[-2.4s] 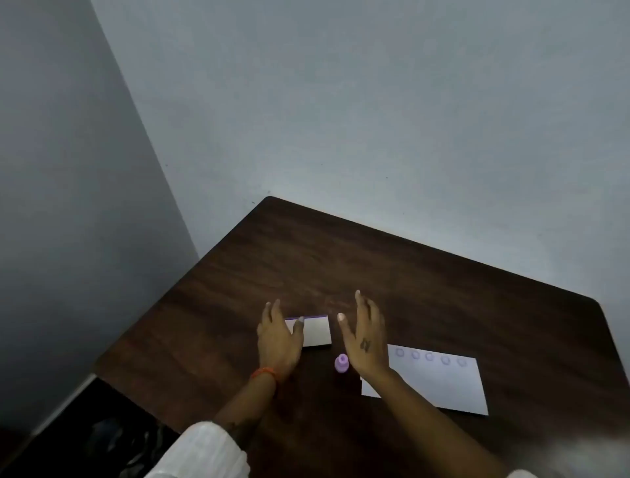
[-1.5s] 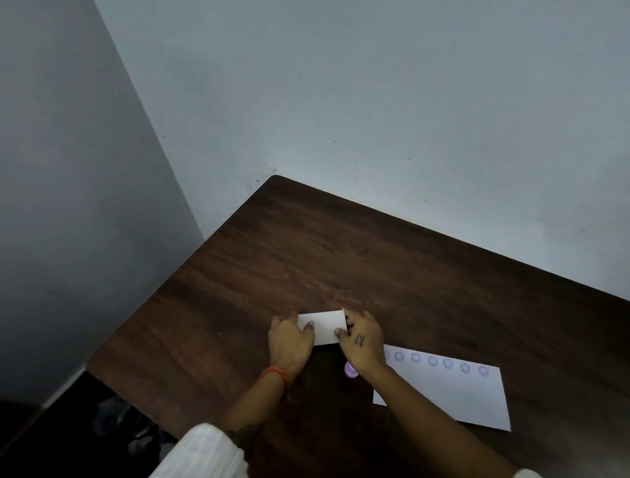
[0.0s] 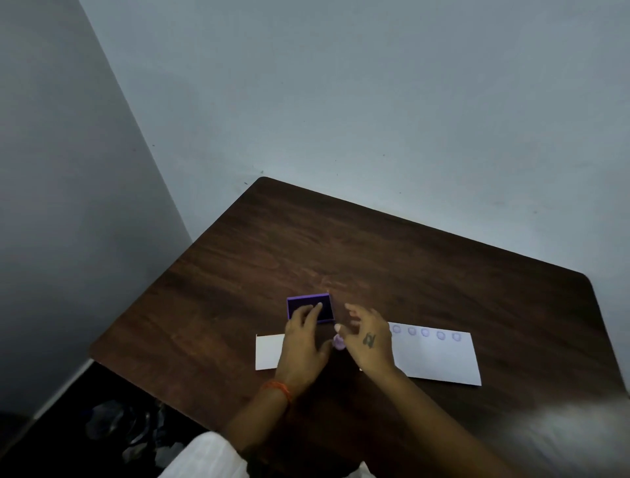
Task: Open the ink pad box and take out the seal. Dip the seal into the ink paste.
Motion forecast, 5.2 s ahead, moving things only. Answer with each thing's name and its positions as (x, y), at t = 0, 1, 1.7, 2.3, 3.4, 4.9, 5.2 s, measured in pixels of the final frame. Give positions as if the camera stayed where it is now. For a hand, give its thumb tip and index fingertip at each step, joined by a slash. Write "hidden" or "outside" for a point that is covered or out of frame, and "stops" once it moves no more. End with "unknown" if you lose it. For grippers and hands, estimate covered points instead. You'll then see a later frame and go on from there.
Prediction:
small purple seal stamp: (339, 340) (352, 331) (353, 329) (365, 318) (303, 304) (300, 306) (303, 301)
round purple seal cap: (339, 345) (342, 332) (344, 329) (342, 351) stops
left hand: (330, 338)/(317, 300) (346, 338)/(343, 322) (347, 337)/(345, 323) (346, 348)/(349, 337) (296, 329)/(284, 289) (295, 324)/(291, 287) (296, 324)/(291, 287)
right hand: (337, 325)/(344, 302) (347, 328)/(347, 325) (351, 324)/(348, 322) (367, 325)/(360, 316) (303, 300)/(298, 300) (306, 301)/(295, 295) (306, 295)/(307, 303)

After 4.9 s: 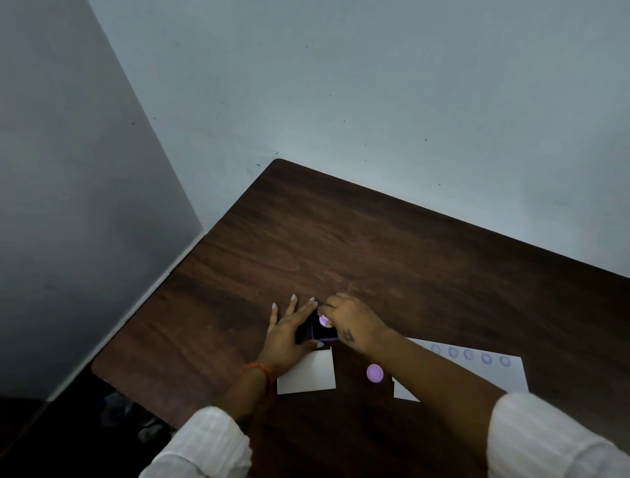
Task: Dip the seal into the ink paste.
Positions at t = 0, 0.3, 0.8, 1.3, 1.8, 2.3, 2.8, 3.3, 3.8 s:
small purple seal stamp: (326, 319) (330, 315) (332, 325) (336, 316) (338, 314) (341, 322) (345, 314) (344, 314) (349, 323)
right hand: (333, 314)/(320, 306) (333, 309)/(334, 316) (336, 324)/(327, 313) (340, 316)/(334, 306) (346, 312)/(343, 307) (341, 318)/(337, 313) (345, 307)/(343, 306) (345, 311)/(342, 306) (347, 318)/(344, 315)

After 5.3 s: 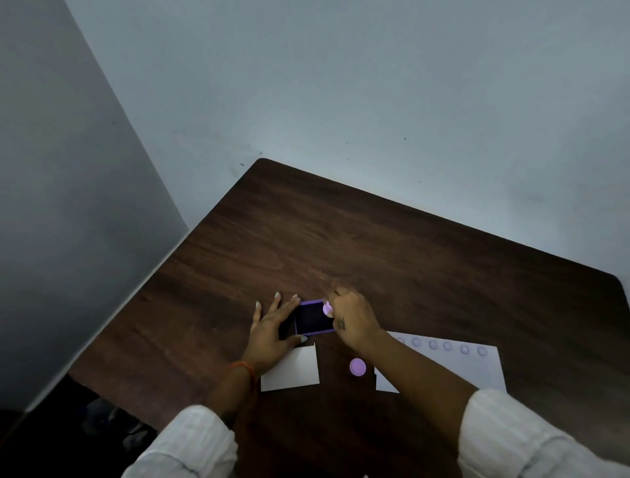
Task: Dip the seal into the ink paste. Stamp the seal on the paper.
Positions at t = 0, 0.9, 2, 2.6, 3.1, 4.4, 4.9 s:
small purple seal stamp: (329, 309) (421, 349) (397, 352) (384, 355) (383, 356) (421, 358) (427, 371)
left hand: (304, 332)/(297, 291) (363, 370)/(358, 322) (384, 374)/(377, 327) (382, 372)/(378, 327) (382, 372)/(377, 328) (360, 377)/(356, 330) (358, 370)/(359, 351)
right hand: (332, 308)/(327, 301) (420, 350)/(411, 345) (390, 347)/(394, 342) (373, 374)/(380, 337) (372, 371)/(379, 337) (420, 360)/(411, 357) (428, 373)/(418, 368)

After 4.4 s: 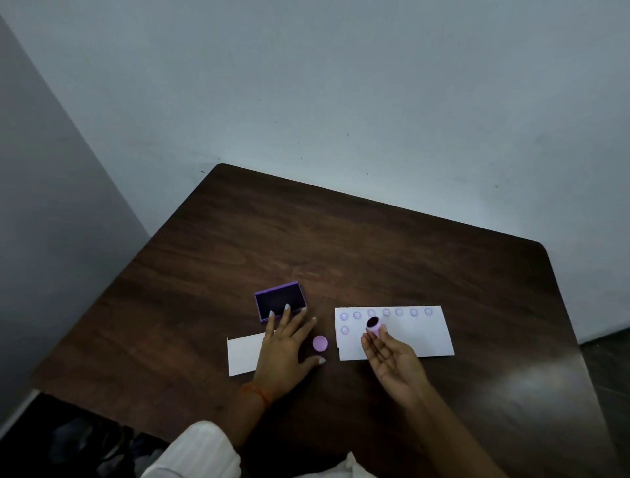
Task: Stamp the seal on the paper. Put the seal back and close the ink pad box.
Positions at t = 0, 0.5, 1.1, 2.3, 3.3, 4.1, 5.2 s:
small purple seal stamp: (374, 326) (380, 337) (338, 331) (332, 344) (330, 335) (319, 315) (310, 328)
round purple seal cap: (320, 343) (320, 344) (324, 333) (321, 344) (318, 336) (310, 318) (311, 333)
left hand: (322, 352)/(315, 310) (320, 346)/(320, 329) (326, 340)/(331, 321) (326, 351)/(325, 338) (322, 345)/(319, 331) (306, 334)/(300, 305) (241, 355)/(223, 341)
right hand: (373, 328)/(366, 326) (381, 339)/(372, 335) (331, 331)/(333, 317) (326, 338)/(322, 338) (328, 340)/(325, 327) (310, 316)/(312, 315) (274, 355)/(282, 323)

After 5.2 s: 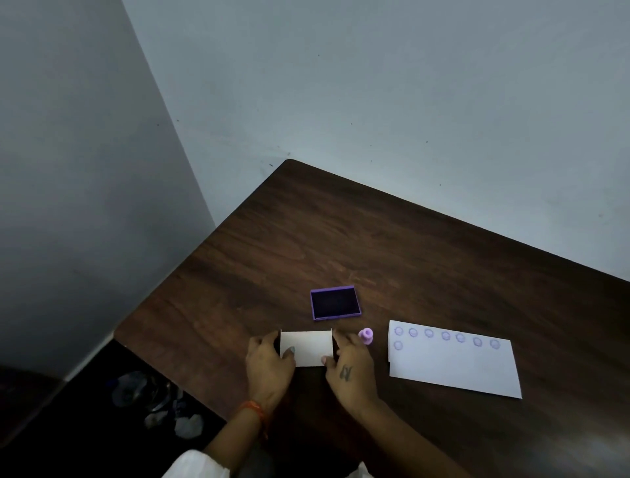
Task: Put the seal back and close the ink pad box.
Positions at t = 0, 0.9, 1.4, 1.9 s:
white ink pad lid: (306, 348) (338, 303) stops
left hand: (292, 348)/(277, 330) (324, 308)/(313, 293) (323, 314)/(313, 299) (314, 309)/(309, 300)
right hand: (324, 354)/(334, 324) (355, 301)/(363, 285) (353, 306)/(359, 293) (352, 307)/(362, 295)

